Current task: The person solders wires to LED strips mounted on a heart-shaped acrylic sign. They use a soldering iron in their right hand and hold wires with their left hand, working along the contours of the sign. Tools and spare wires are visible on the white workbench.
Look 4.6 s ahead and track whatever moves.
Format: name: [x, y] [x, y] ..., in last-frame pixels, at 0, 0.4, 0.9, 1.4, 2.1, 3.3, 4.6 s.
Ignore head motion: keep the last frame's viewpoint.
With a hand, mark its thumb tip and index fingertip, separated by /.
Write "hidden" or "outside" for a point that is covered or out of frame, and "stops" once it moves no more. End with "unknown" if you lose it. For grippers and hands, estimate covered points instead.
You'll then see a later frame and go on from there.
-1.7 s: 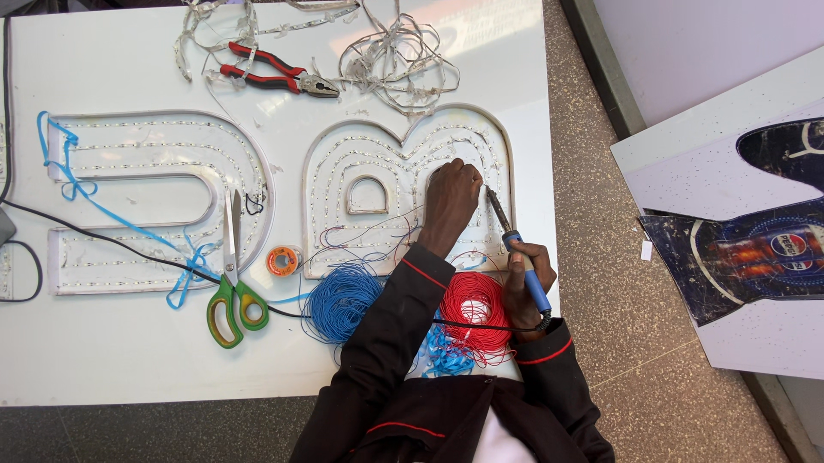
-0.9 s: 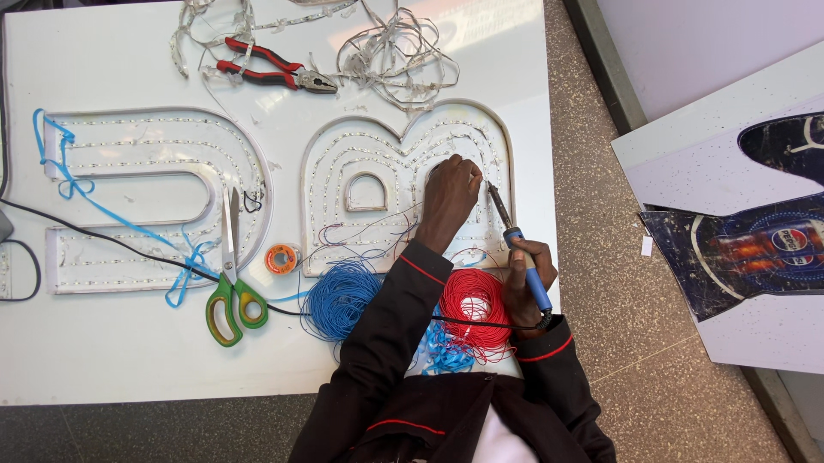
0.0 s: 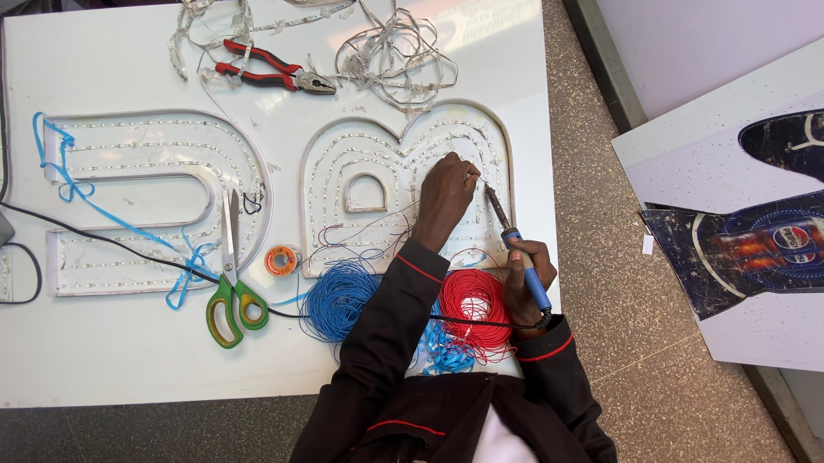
blue-handled soldering iron: [512, 238] [513, 237] [512, 237] [512, 237] [524, 237] [525, 237] [531, 231]
left hand: [473, 179]/[474, 178] [474, 178]/[475, 178] [474, 178]/[475, 179] [474, 178]/[475, 179] [472, 177]/[474, 178] [488, 287]/[476, 253] [504, 304]/[503, 265]

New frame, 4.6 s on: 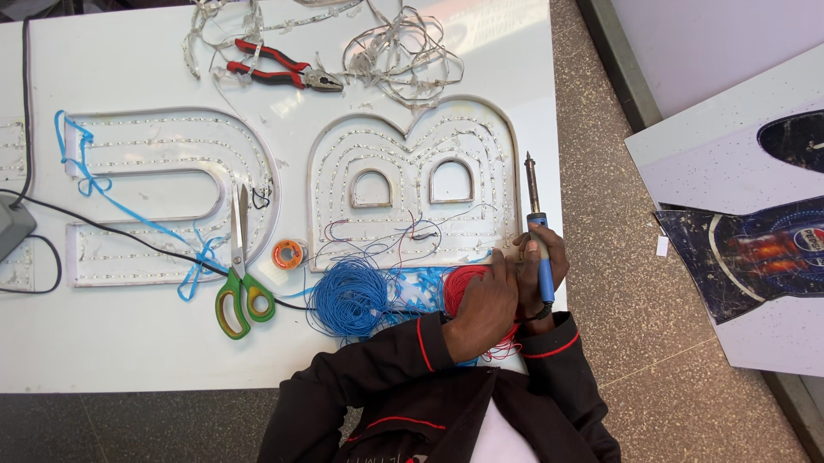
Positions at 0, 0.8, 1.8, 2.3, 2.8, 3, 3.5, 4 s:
left hand: [510, 299]/[510, 260] [509, 282]/[516, 250] [412, 218]/[406, 219] [414, 226]/[406, 229] [476, 190]/[475, 183] [477, 189]/[478, 187] [477, 168]/[475, 168] [491, 157]/[492, 154]
right hand: [539, 243]/[531, 227] [533, 243]/[531, 226] [542, 249]/[552, 233] [543, 257]/[545, 240] [539, 249]/[537, 236] stops

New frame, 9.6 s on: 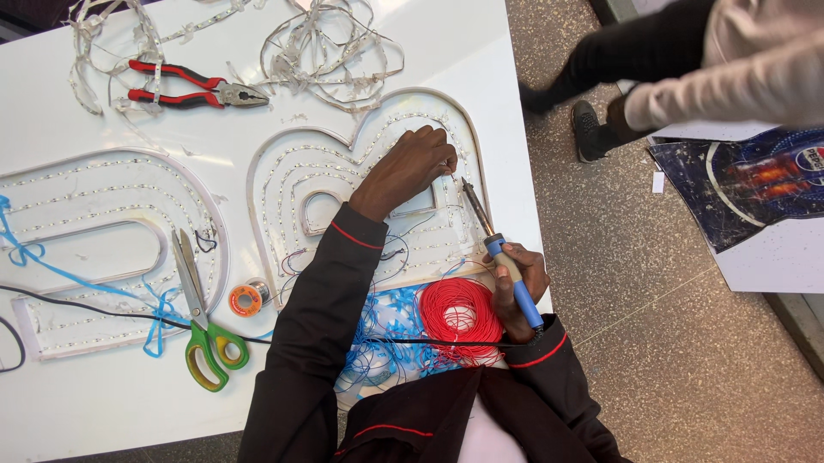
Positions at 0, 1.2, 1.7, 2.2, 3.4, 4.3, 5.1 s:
left hand: [451, 173]/[447, 171] [437, 155]/[431, 156] [442, 170]/[449, 163] [446, 176]/[447, 176] [443, 183]/[436, 184] stops

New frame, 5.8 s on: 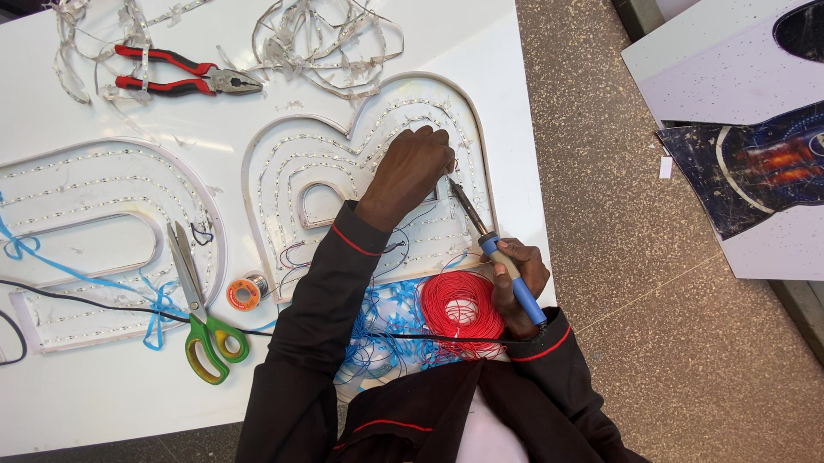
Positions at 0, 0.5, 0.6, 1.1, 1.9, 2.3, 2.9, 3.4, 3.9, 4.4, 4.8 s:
left hand: [444, 170]/[443, 173] [439, 169]/[442, 162] [439, 168]/[443, 164] [439, 165]/[446, 163] [438, 172]/[447, 144] stops

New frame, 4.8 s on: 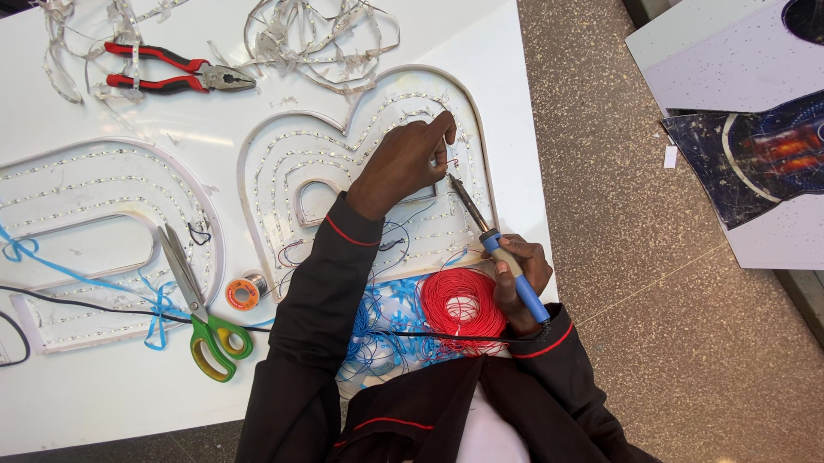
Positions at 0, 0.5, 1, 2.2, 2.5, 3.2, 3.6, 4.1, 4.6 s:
blue-handled soldering iron: [491, 240] [491, 241] [491, 241] [493, 242] [508, 254] stops
left hand: [438, 169]/[449, 145] [439, 171]/[448, 146] [438, 168]/[450, 144] [440, 171]/[452, 147] [423, 177]/[427, 152] [373, 234]/[371, 232] [380, 230]/[374, 229] [383, 244]/[384, 232] [353, 229]/[344, 204]
right hand: [504, 261]/[501, 247] [506, 261]/[503, 247] [504, 262]/[501, 247] [507, 264]/[504, 247] [517, 278]/[516, 260] [517, 281]/[515, 260] [517, 282]/[516, 263] [521, 278]/[518, 261] [520, 274]/[516, 259]

